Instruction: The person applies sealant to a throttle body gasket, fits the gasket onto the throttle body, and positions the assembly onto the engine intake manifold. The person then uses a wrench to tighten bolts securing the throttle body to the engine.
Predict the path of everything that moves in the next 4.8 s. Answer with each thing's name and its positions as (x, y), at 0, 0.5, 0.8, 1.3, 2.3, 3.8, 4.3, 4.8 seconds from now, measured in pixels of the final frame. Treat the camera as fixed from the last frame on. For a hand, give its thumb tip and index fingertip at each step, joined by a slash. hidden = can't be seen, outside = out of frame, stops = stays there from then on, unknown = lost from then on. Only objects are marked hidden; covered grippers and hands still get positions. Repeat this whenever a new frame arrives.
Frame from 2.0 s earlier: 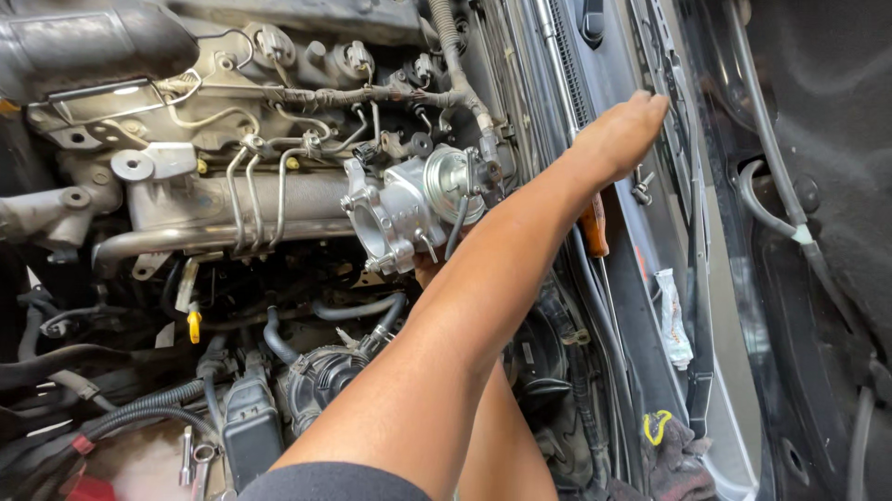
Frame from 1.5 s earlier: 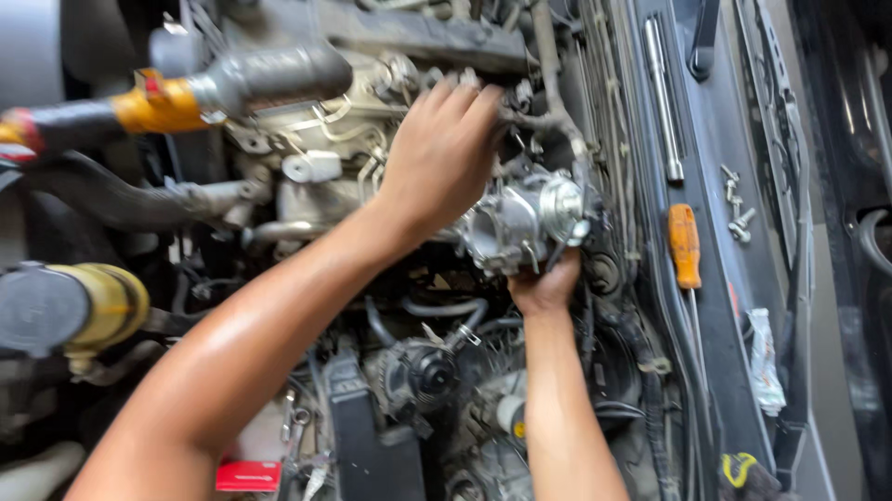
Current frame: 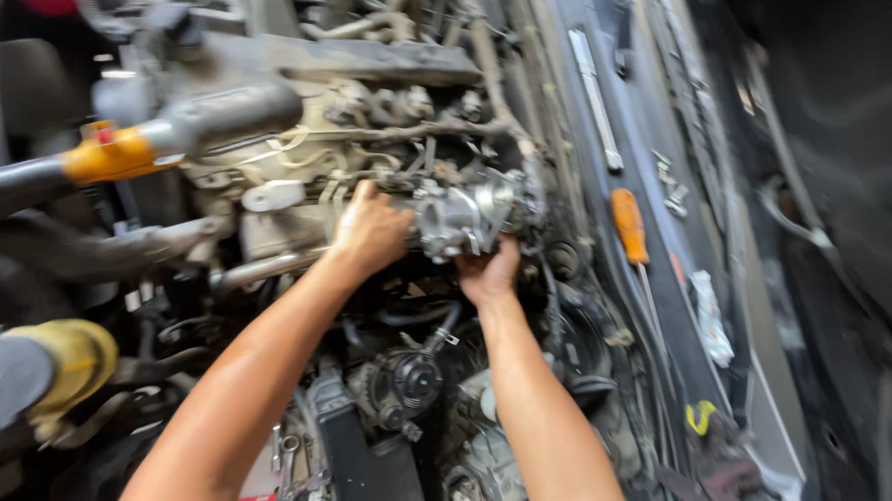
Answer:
silver throttle body assembly: (467, 216) (453, 212) (452, 210) (462, 207) (454, 208) (443, 207) (437, 219) (431, 233)
left hand: (398, 237)/(396, 228) (397, 256)/(389, 228) (401, 258)/(392, 227) (399, 244)/(391, 226) (448, 267)/(444, 189) (454, 251)/(421, 205) unknown
right hand: (500, 225)/(479, 221) (488, 224)/(468, 223) (489, 220)/(469, 219) (495, 215)/(474, 212) (486, 226)/(469, 217) (480, 230)/(457, 213) unknown

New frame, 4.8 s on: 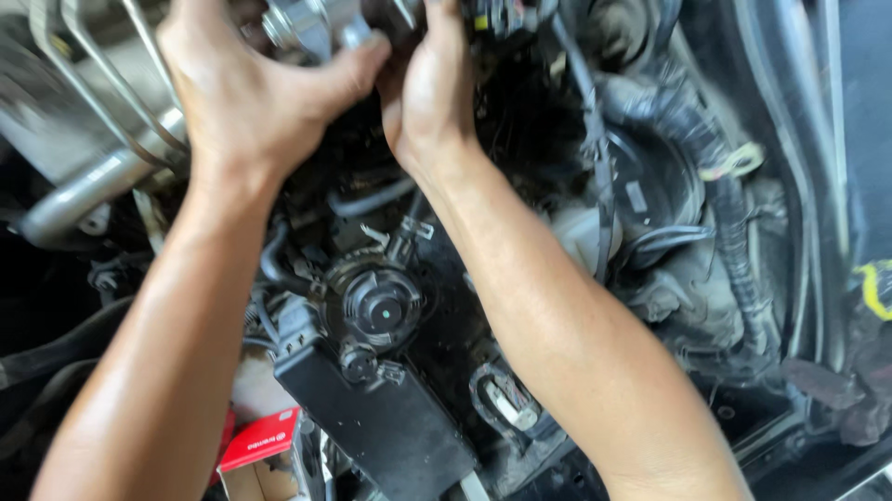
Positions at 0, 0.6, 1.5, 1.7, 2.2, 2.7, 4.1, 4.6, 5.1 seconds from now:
silver throttle body assembly: (334, 17) outside outside outside outside outside outside stops
left hand: (374, 39)/outside (394, 41)/outside (404, 47)/outside (396, 56)/outside (402, 49)/outside outside outside outside outside

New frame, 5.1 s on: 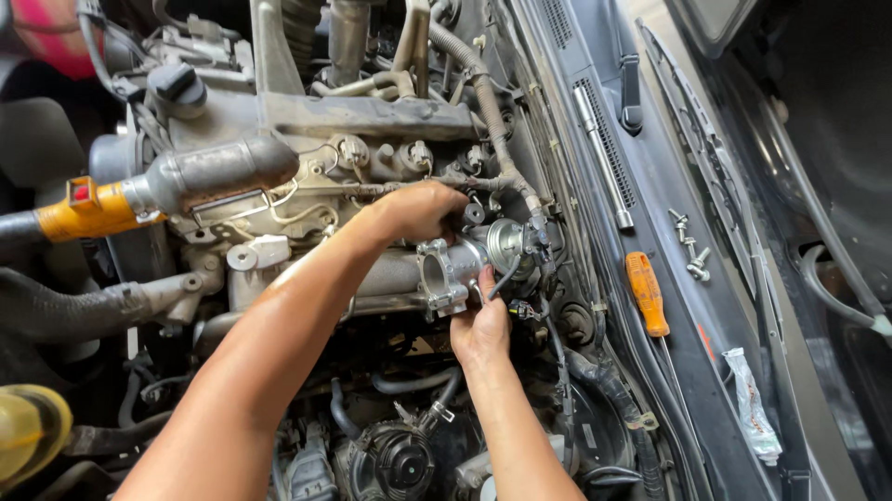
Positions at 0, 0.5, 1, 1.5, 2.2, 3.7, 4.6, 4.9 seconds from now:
left hand: (448, 242)/(455, 219) (436, 276)/(427, 254) (405, 310)/(405, 271) (418, 325)/(408, 277) (455, 378)/(438, 291) (425, 314)/(427, 254) outside outside
right hand: (491, 270)/(481, 262) (501, 263)/(482, 252) (502, 267)/(482, 256) (505, 289)/(486, 275) outside/(533, 500) outside outside outside

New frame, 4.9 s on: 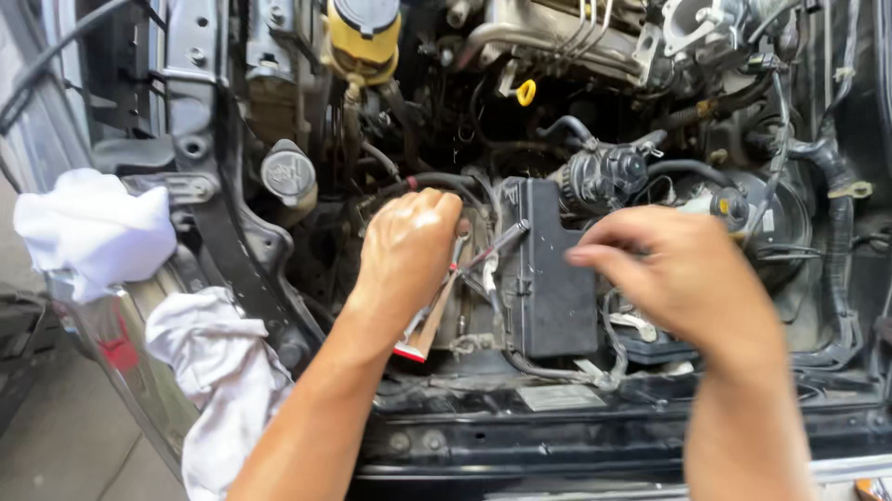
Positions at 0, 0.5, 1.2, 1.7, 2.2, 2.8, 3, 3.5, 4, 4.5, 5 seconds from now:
chrome socket wrench: (499, 244) (499, 244) (499, 244) (499, 244) (456, 220) hidden hidden hidden hidden hidden hidden
left hand: (452, 221)/(451, 215) (405, 212)/(410, 206) (405, 224)/(408, 210) (415, 226)/(414, 209) (411, 230)/(410, 214) (421, 235)/(417, 221) (419, 238)/(417, 223) (417, 238)/(406, 213) (401, 227)/(394, 208) (399, 219)/(394, 207) (399, 219)/(388, 203)
right hand: (587, 247)/(589, 240) (457, 304)/(447, 290) (387, 317)/(381, 308) (420, 299)/(408, 285) (421, 300)/(432, 298) (401, 312)/(402, 299) (401, 309)/(402, 295) (442, 275)/(448, 272) (404, 296)/(410, 273) (421, 295)/(424, 288) (437, 297)/(441, 281)

